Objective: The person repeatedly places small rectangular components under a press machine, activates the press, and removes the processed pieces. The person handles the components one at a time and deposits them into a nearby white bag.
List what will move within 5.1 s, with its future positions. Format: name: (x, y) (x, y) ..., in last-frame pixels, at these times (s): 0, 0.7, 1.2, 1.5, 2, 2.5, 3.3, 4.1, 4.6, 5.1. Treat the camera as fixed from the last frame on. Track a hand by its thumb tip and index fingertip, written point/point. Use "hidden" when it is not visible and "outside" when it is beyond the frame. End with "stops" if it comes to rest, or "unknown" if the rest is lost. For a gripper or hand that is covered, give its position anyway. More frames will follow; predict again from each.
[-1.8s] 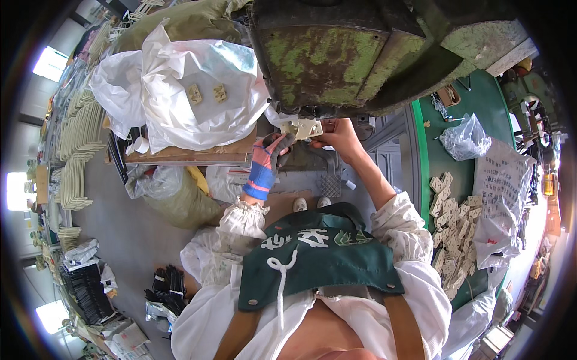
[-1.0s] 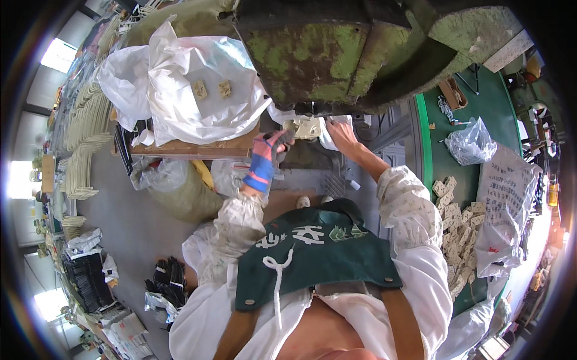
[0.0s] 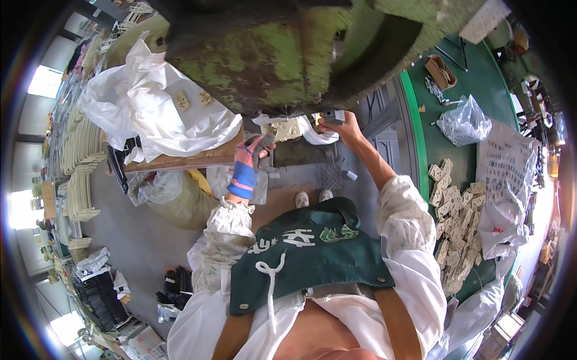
cream perforated metal plate: (286, 130) (288, 130) (296, 128) (292, 127) (292, 127) (295, 124) (296, 122) (301, 123) (305, 121) (301, 125)
left hand: (264, 139)/(269, 143) (272, 147)/(277, 136) (276, 139)/(277, 137) (272, 140)/(274, 139) (273, 136)/(279, 132) (273, 134)/(277, 131) (283, 130)/(284, 130) (275, 138)/(278, 119) (279, 132)/(290, 126) (279, 134)/(287, 130)
right hand: (323, 120)/(322, 118) (305, 132)/(294, 120) (309, 126)/(310, 121) (297, 128)/(300, 126) (293, 131)/(301, 129) (295, 130)/(313, 134) (302, 126)/(308, 130) (308, 127)/(315, 131) (312, 122)/(321, 126) (312, 126)/(320, 129)

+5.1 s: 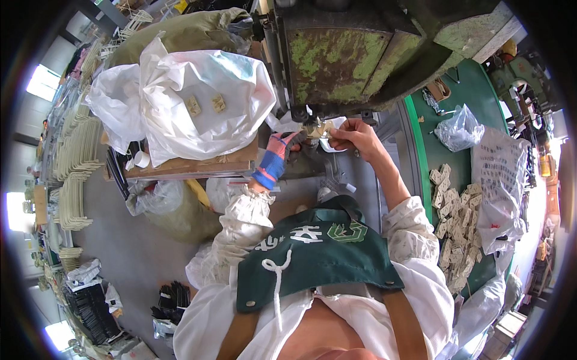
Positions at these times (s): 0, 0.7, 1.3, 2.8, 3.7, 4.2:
cream perforated metal plate: (318, 130) (215, 104) (198, 118) stops
cream perforated metal plate: hidden hidden (449, 167) (319, 167) (293, 161) (308, 162)
left hand: (300, 138)/(307, 135) (213, 120)/(229, 117) (330, 165)/(337, 169) (311, 165)/(312, 169) (277, 170)/(280, 163) (288, 167)/(293, 159)
right hand: (333, 130)/(338, 133) (412, 165)/(414, 164) (443, 164)/(449, 160) (335, 125)/(333, 125) (319, 127)/(320, 129) (313, 128)/(316, 128)

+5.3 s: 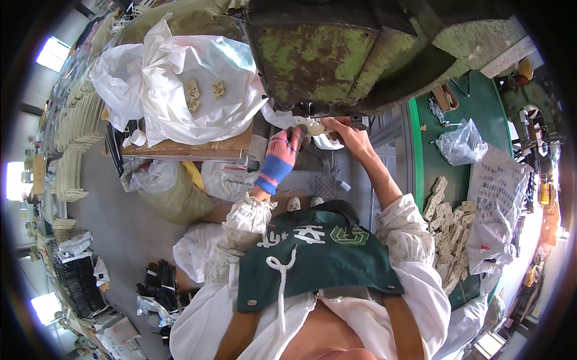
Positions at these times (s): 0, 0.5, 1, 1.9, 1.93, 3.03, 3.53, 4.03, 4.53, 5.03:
cream perforated metal plate: (312, 127) (303, 129) (298, 129) (315, 129) (316, 128) (306, 127) (318, 130) (322, 127) (279, 154) (287, 145)
cream perforated metal plate: hidden (443, 182) (434, 174) stops
left hand: (298, 140)/(297, 127) (286, 125)/(290, 133) (279, 126)/(286, 135) (291, 128)/(297, 137) (291, 128)/(297, 137) (297, 128)/(301, 137) (303, 131)/(303, 134) (299, 130)/(297, 132) (262, 155)/(262, 158) (268, 151)/(271, 155)
right hand: (326, 121)/(324, 128) (436, 181)/(435, 181) (416, 146)/(422, 142) (338, 125)/(336, 120) (340, 125)/(338, 120) (329, 140)/(317, 130) (333, 131)/(334, 130) (338, 129)/(339, 128) (331, 131)/(332, 130) (327, 134)/(324, 134)

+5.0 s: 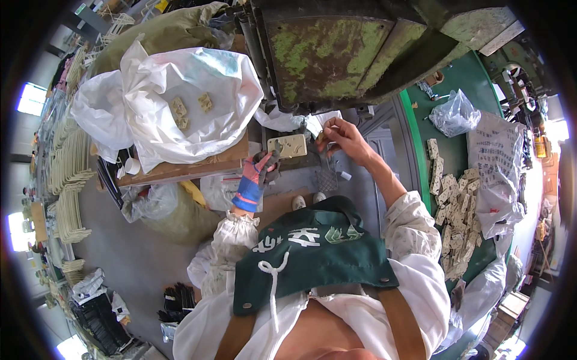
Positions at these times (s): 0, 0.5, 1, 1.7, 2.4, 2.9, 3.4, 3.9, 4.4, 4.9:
cream perforated metal plate: (288, 147) (287, 130) (294, 129) (294, 130) (297, 130) (300, 130) (299, 127) (301, 123) (303, 119) (304, 126)
left hand: (270, 157)/(273, 160) (269, 143)/(275, 143) (279, 148)/(282, 135) (279, 149)/(283, 137) (281, 146)/(283, 135) (285, 137)/(284, 139) (283, 142)/(284, 128) (284, 129)/(286, 130) (282, 133)/(293, 118) (289, 131)/(292, 129)
right hand: (326, 129)/(322, 129) (307, 128)/(311, 130) (321, 126)/(319, 123) (332, 120)/(328, 115) (318, 137)/(314, 128) (310, 129)/(315, 124) (307, 129)/(316, 127) (312, 124)/(329, 129) (315, 118)/(329, 124) (315, 124)/(326, 130)

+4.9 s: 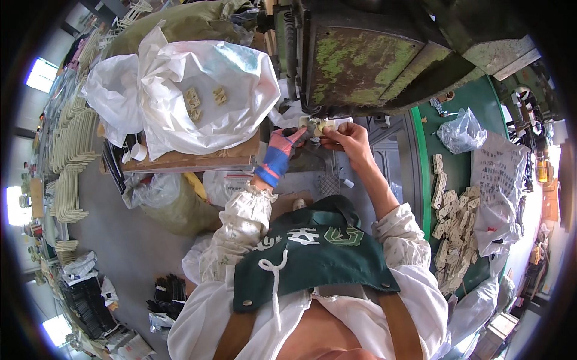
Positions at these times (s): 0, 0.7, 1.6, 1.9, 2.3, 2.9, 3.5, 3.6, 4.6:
cream perforated metal plate: (316, 129) (320, 129) (325, 128) (323, 128) (329, 123) (211, 106) stops
cream perforated metal plate: (437, 163) (437, 163) (437, 163) (437, 163) (437, 163) (437, 161) (351, 174) (346, 174) hidden
left hand: (302, 132)/(304, 130) (299, 130)/(302, 128) (302, 131)/(305, 130) (295, 140)/(304, 131) (296, 138)/(301, 128) (254, 143)/(272, 140) (339, 181)/(338, 164) (337, 179)/(335, 163) (336, 171)/(335, 160)
right hand: (329, 127)/(339, 134) (335, 130)/(347, 133) (342, 126)/(343, 125) (339, 127)/(340, 129) (346, 127)/(345, 123) (434, 166)/(441, 163) (359, 176)/(358, 167) (358, 164)/(361, 152) (346, 112)/(341, 116)

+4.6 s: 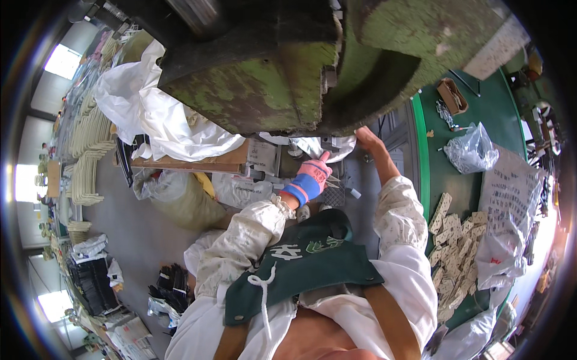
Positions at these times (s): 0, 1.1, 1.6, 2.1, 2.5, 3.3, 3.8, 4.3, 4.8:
cream perforated metal plate: hidden (295, 183) (277, 174) (285, 174) (276, 184) (287, 149) (293, 151) (274, 154) (267, 151)
small brass bracket: hidden hidden (325, 138) (308, 156) (305, 156) hidden hidden hidden hidden
left hand: (324, 186)/(324, 174) (300, 187)/(291, 173) (285, 176)/(285, 171) (285, 176)/(287, 171) (278, 185)/(281, 177) (288, 151)/(289, 142) (288, 157)/(288, 144) (285, 142)/(290, 154) (287, 144)/(292, 150)
right hand: (340, 124)/(336, 128) (334, 142)/(336, 123) (328, 137)/(331, 132) (296, 144)/(298, 148) (292, 141)/(296, 149) (320, 148)/(320, 150) (330, 154)/(328, 153) (308, 155)/(301, 145) (307, 159)/(298, 147)

